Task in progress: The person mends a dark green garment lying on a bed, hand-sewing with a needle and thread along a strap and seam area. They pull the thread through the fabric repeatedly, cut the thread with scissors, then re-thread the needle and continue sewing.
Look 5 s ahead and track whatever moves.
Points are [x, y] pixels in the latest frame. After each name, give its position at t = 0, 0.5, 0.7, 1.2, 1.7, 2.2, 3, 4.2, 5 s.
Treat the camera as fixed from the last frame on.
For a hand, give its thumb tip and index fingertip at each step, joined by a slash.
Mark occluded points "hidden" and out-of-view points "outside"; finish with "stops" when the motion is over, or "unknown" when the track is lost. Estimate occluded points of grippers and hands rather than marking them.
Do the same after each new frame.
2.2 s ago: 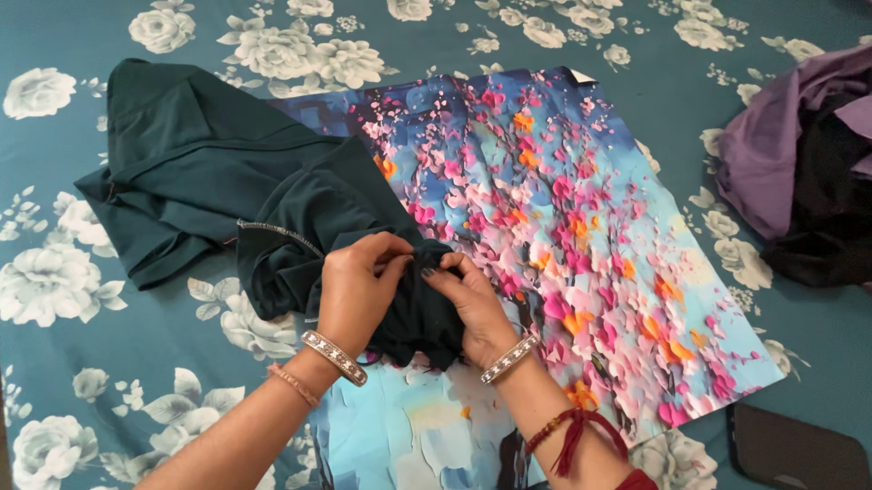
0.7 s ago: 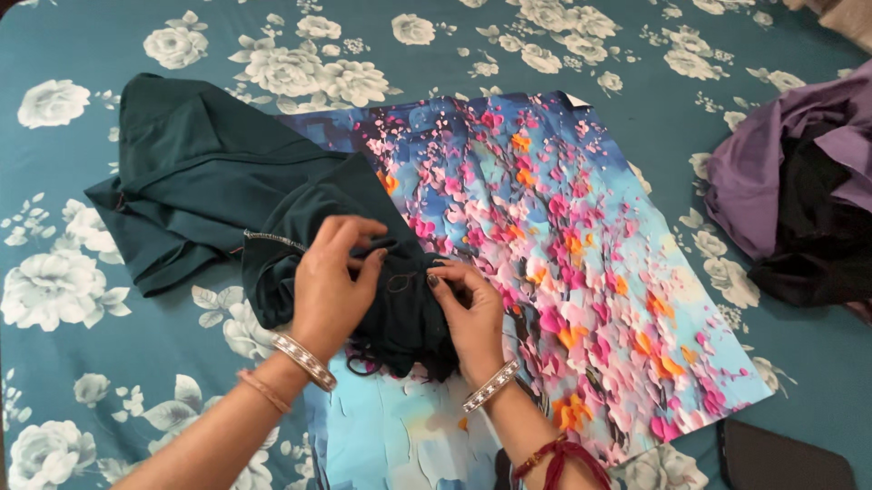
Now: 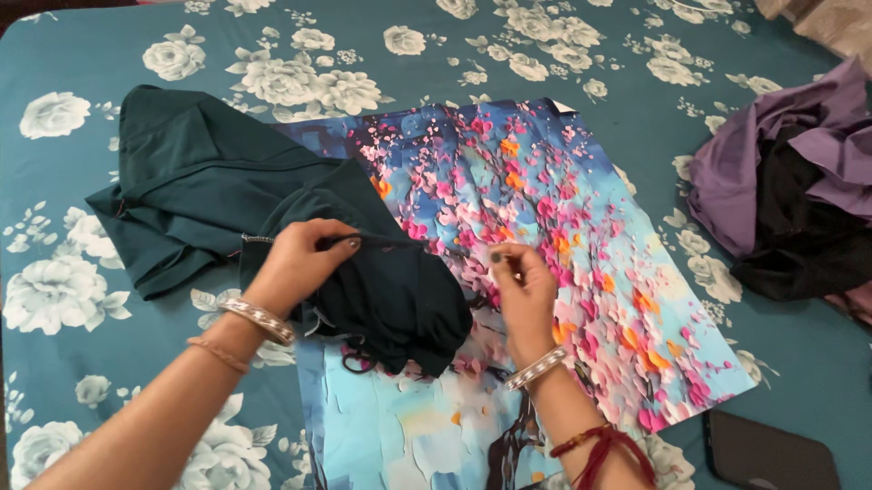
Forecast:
dark green garment: [283, 220] [283, 218] [285, 217] [285, 190] [286, 212] [286, 222] [294, 220] [282, 205] [333, 240]
sewing needle with thread: [490, 256] [485, 246] [470, 252] [451, 241] [441, 238] [428, 250] [412, 268] [395, 203] [333, 176]
left hand: [354, 248]/[354, 236] [350, 236]/[358, 240] [356, 240]/[364, 238] [337, 249]/[358, 216] [377, 274]/[390, 254] [404, 297]/[408, 274] [399, 275]/[397, 262] [391, 200]/[389, 200] [325, 176]/[329, 174]
right hand: [494, 253]/[491, 249] [489, 247]/[490, 241] [479, 249]/[481, 245] [460, 241]/[459, 243] [445, 247]/[444, 236] [462, 262]/[458, 257] [456, 273]/[460, 266] [449, 266]/[454, 278] [437, 291]/[433, 298]

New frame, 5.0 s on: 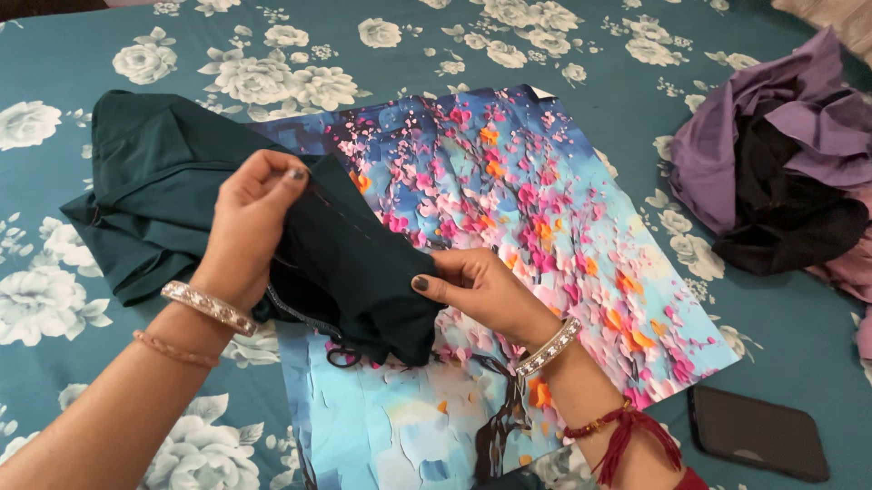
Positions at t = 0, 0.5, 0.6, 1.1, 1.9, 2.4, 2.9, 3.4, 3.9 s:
dark green garment: [307, 238] [264, 213] [264, 212] [290, 260] [270, 219] [266, 209] [258, 201] stops
sewing needle with thread: [308, 174] hidden hidden hidden [422, 264] [418, 273] [431, 252] [401, 243] [377, 249]
left hand: [299, 174]/[303, 172] [403, 265]/[404, 258] [402, 276]/[402, 268] [338, 229]/[341, 245] [399, 281]/[418, 248] [355, 269]/[353, 279] [337, 261]/[353, 224] [390, 253]/[391, 240] [358, 233]/[367, 226]
right hand: [418, 285]/[414, 292] [417, 286]/[425, 294] [418, 292]/[428, 299] [427, 289]/[432, 307] [437, 260]/[421, 268] [430, 283]/[425, 283] [442, 255]/[443, 258] [399, 249]/[404, 255] [418, 225]/[391, 224]

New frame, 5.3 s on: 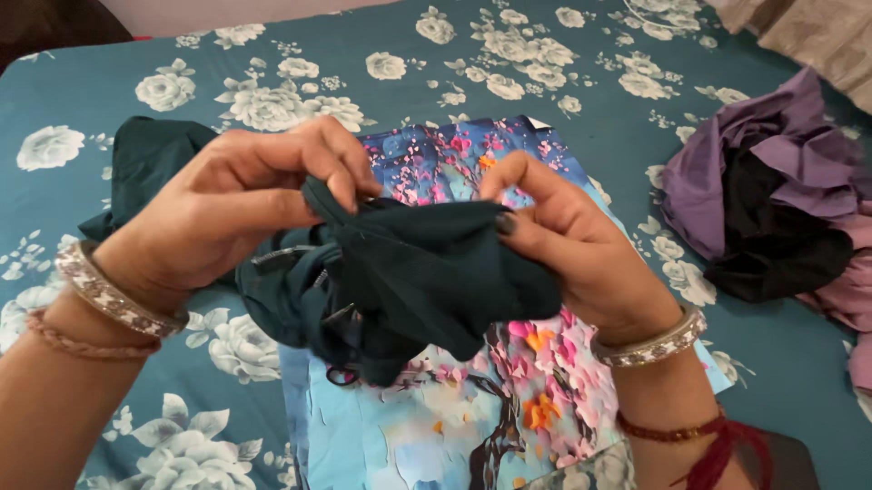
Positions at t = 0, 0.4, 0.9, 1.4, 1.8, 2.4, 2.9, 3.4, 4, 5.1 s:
dark green garment: [341, 265] [249, 198] [251, 205] [247, 204] [243, 203] [265, 221] [280, 226] [275, 228] [281, 225] [238, 194]
sewing needle with thread: hidden hidden hidden hidden [378, 223] hidden hidden hidden [398, 250] [348, 238]
left hand: [303, 218]/[329, 219] [359, 246]/[377, 246] [367, 262]/[383, 256] [365, 253]/[353, 252] [355, 238]/[369, 220] [374, 240]/[379, 229] [405, 272]/[397, 269] [408, 287]/[403, 271] [390, 249]/[397, 269] [328, 238]/[329, 233]
right hand: [507, 225]/[494, 207] [392, 299]/[403, 261] [419, 291]/[445, 274] [440, 280]/[441, 281] [420, 261]/[410, 266] [421, 268]/[414, 270] [428, 261]/[425, 260] [429, 264]/[417, 261] [435, 263]/[428, 258] [439, 257]/[430, 251]

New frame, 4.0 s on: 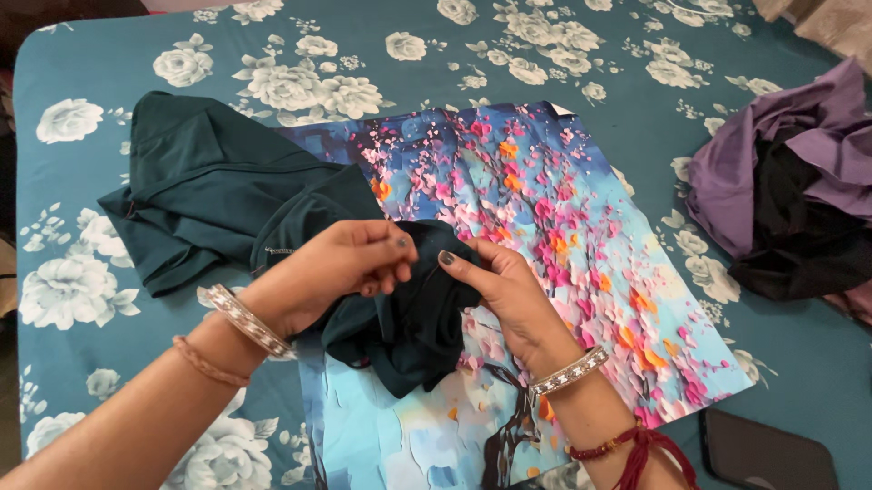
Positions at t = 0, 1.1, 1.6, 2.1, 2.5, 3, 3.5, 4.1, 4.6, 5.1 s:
dark green garment: [297, 220] [256, 189] [244, 209] [287, 222] stops
sewing needle with thread: [411, 248] [362, 235] [380, 216] [417, 257] [417, 259] [416, 261] [416, 262] [413, 268] [412, 262] hidden
left hand: [404, 246]/[410, 266] [343, 234]/[344, 229] [355, 203]/[356, 173] [384, 266]/[404, 252] [386, 272]/[402, 258] [390, 274]/[401, 265] [397, 262]/[409, 255] [393, 267]/[404, 260] [390, 258]/[399, 253] [381, 271]/[399, 263]
right hand: [447, 261]/[440, 256] [451, 255]/[442, 249] [439, 265]/[433, 262] [438, 268]/[433, 264] [436, 267]/[433, 264] [436, 270]/[432, 270] [446, 269]/[429, 259] [432, 278]/[421, 274] [429, 268]/[422, 271] [430, 278]/[420, 280]

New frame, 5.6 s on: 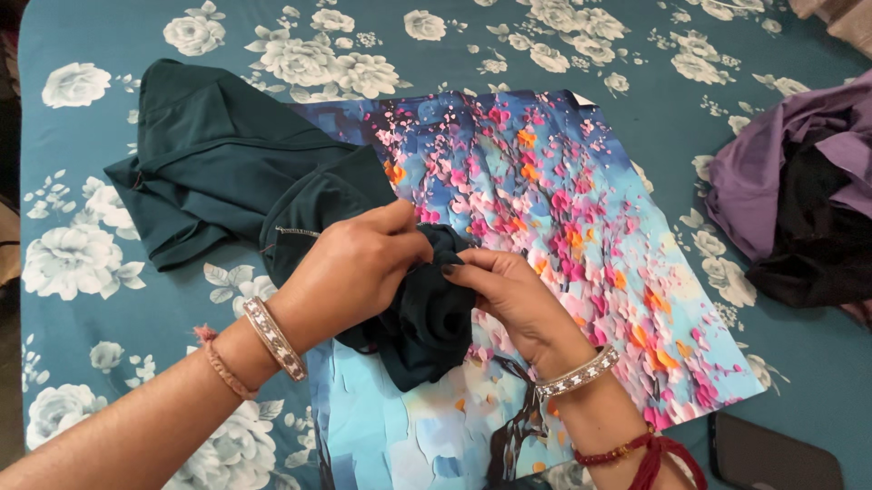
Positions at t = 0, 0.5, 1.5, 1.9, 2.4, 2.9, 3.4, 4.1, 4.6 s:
left hand: [412, 263]/[424, 259] [411, 252]/[426, 248] [409, 235]/[416, 233] [415, 241]/[423, 238] [412, 223]/[412, 225] [423, 232]/[419, 225] [414, 226]/[418, 228] [416, 225]/[420, 230] [411, 222]/[411, 226]
right hand: [450, 270]/[439, 272] [456, 266]/[443, 262] [450, 260]/[440, 256] [449, 264]/[439, 261] [447, 259]/[438, 261] [454, 255]/[443, 259] [458, 256]/[446, 251] [455, 254]/[440, 249] [453, 253]/[445, 234]

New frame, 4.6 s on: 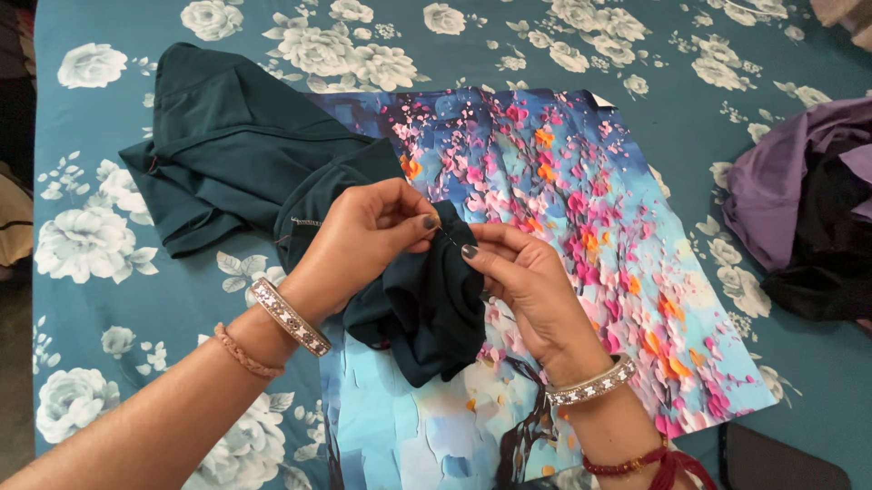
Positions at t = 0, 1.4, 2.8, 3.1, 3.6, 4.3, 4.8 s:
sewing needle with thread: [447, 235] [451, 250] [467, 236] [485, 242] [481, 245] [473, 242] [460, 251]
left hand: [433, 219]/[432, 222] [434, 235]/[435, 240] [448, 225]/[451, 225] [455, 236]/[459, 234] [446, 237]/[450, 247] [450, 229]/[453, 239] [439, 258]/[448, 268]
right hand: [473, 251]/[465, 232] [466, 264]/[491, 258] [479, 247]/[498, 247] [487, 249]/[498, 240] [494, 251]/[487, 237] [480, 249]/[481, 239] [470, 260]/[467, 259]

